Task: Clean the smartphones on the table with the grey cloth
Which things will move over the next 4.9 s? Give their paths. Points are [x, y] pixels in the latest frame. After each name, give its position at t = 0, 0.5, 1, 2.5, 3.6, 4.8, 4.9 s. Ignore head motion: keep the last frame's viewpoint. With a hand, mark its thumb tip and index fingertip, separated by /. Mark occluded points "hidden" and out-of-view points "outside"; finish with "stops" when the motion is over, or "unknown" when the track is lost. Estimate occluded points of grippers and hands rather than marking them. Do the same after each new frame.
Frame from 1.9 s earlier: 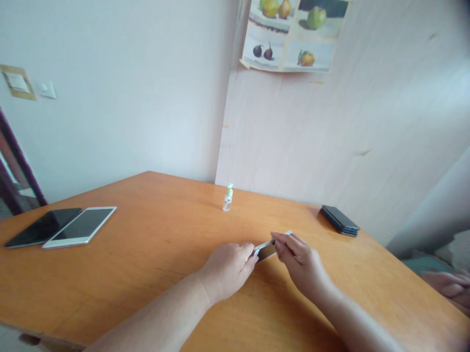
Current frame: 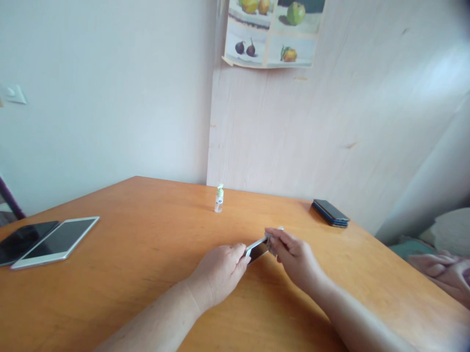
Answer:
white smartphone: [259, 247] [262, 247] [263, 249] [264, 251] [269, 251] [248, 250] [239, 251]
grey cloth: [270, 242] [285, 235] [258, 252] [282, 238] [283, 240] [268, 249] [260, 259]
left hand: [248, 257]/[243, 268] [247, 257]/[243, 268] [247, 257]/[246, 267] [249, 258]/[246, 267] [249, 258]/[247, 268] [230, 231]/[227, 243] [226, 225]/[225, 236]
right hand: [273, 239]/[266, 232] [286, 228]/[280, 229] [263, 247]/[254, 248] [288, 232]/[287, 241] [288, 233]/[284, 241] [272, 239]/[266, 241] [266, 250]/[261, 254]

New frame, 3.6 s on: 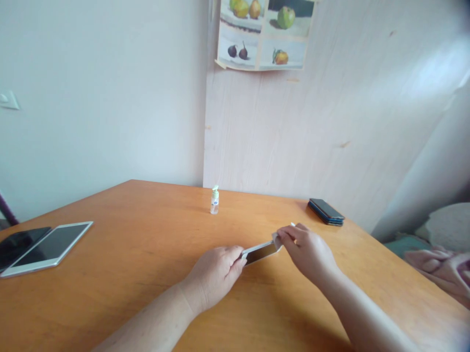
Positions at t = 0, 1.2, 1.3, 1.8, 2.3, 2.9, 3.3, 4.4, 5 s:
white smartphone: [263, 251] [241, 251] [232, 253] [212, 288] [210, 292] [205, 302] [209, 294] [202, 299] [201, 298]
grey cloth: [277, 241] [262, 250] [254, 259] [258, 296] [247, 322] [243, 303] [234, 295] [218, 279] [210, 278]
left hand: [243, 259]/[241, 269] [223, 233]/[221, 244] [219, 227]/[219, 238] [206, 247]/[206, 253] [193, 264]/[187, 279] [193, 329]/[199, 268] [192, 322]/[194, 277] [197, 333]/[192, 292] [197, 330]/[189, 297]
right hand: [282, 233]/[279, 241] [266, 239]/[261, 242] [260, 251]/[255, 255] [264, 289]/[262, 287] [251, 317]/[249, 315] [250, 292]/[251, 288] [241, 292]/[236, 289] [209, 319]/[218, 278] [199, 325]/[209, 281]

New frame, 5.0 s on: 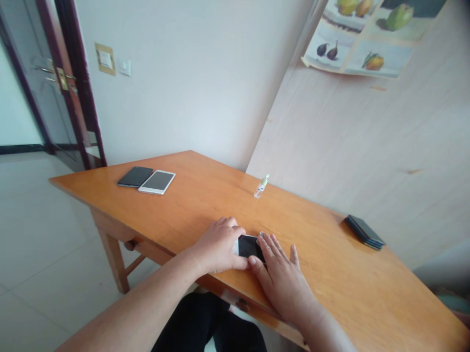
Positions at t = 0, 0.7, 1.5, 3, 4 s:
white smartphone: [254, 248] [260, 250] [257, 249] [256, 249] [289, 227]
grey cloth: [261, 239] [259, 255] [250, 243] [272, 261] [298, 224]
left hand: [251, 265]/[244, 245] [251, 266]/[244, 243] [248, 264]/[242, 244] [250, 266]/[247, 238] [289, 240]/[278, 221]
right hand: [253, 263]/[256, 241] [252, 283]/[253, 256] [246, 266]/[247, 244] [265, 279]/[270, 253] [298, 233]/[290, 231]

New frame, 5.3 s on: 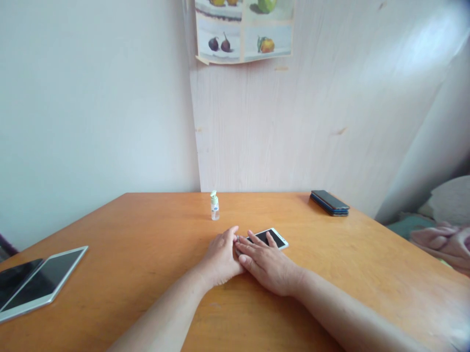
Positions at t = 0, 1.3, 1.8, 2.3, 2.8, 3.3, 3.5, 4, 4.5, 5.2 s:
grey cloth: [238, 245] [272, 239] [272, 247] [272, 248] [267, 243] [265, 242] [263, 246] [261, 243] [257, 247] [246, 253]
left hand: [246, 263]/[238, 228] [249, 265]/[244, 236] [247, 265]/[245, 239] [247, 264]/[247, 241] [246, 262]/[246, 241] [245, 261]/[246, 242] [246, 261]/[246, 242] [255, 269]/[246, 241] stops
right hand: [244, 257]/[235, 244] [267, 247]/[268, 232] [267, 259]/[267, 242] [267, 260]/[268, 242] [264, 253]/[262, 238] [263, 251]/[260, 238] [260, 255]/[257, 238] [262, 255]/[257, 242] [261, 254]/[254, 241] [253, 264]/[244, 249]

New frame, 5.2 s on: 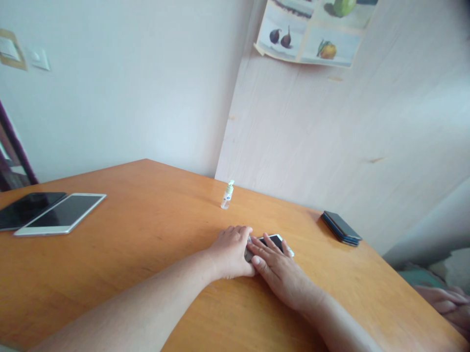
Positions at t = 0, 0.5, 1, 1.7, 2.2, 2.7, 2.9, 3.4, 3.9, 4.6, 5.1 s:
grey cloth: [250, 248] [250, 252] [252, 253] [281, 253] [282, 253] [272, 253] [281, 245] [271, 253] [263, 237] [260, 248] [264, 251]
left hand: [256, 269]/[253, 237] [257, 272]/[253, 241] [256, 267]/[252, 244] [256, 273]/[252, 245] [256, 273]/[253, 245] [258, 274]/[253, 247] [260, 272]/[255, 243] [269, 247]/[270, 246] [257, 225]/[260, 228] [261, 227]/[267, 233] [253, 215]/[256, 224]
right hand: [255, 260]/[247, 244] [258, 268]/[250, 247] [260, 277]/[252, 253] [281, 262]/[281, 259] [285, 259]/[282, 260] [276, 252]/[272, 256] [286, 238]/[281, 241] [275, 244]/[270, 244] [278, 244]/[275, 247] [281, 242]/[280, 251] [286, 237]/[284, 242]

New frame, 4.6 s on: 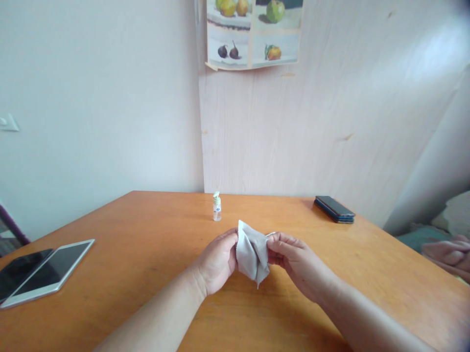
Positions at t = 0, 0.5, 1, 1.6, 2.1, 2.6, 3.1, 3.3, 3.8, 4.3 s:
grey cloth: [252, 253] [258, 256] [268, 249] [255, 251] [261, 245] [259, 256] [264, 243] [279, 237] [248, 259] [246, 258]
left hand: [248, 233]/[256, 237] [238, 223]/[246, 230] [265, 255]/[257, 243] [248, 239]/[248, 244] [246, 239]/[243, 235] [261, 252]/[256, 248] [252, 240]/[250, 239] [255, 256]/[246, 239] [257, 272]/[249, 240] [257, 272]/[247, 231]
right hand: [270, 242]/[272, 251] [276, 235]/[275, 241] [279, 231]/[273, 236] [271, 235]/[266, 238] [270, 239]/[271, 243] [265, 246]/[263, 244] [268, 245]/[262, 243] [281, 239]/[275, 238] [258, 269]/[245, 261] [251, 274]/[240, 255]

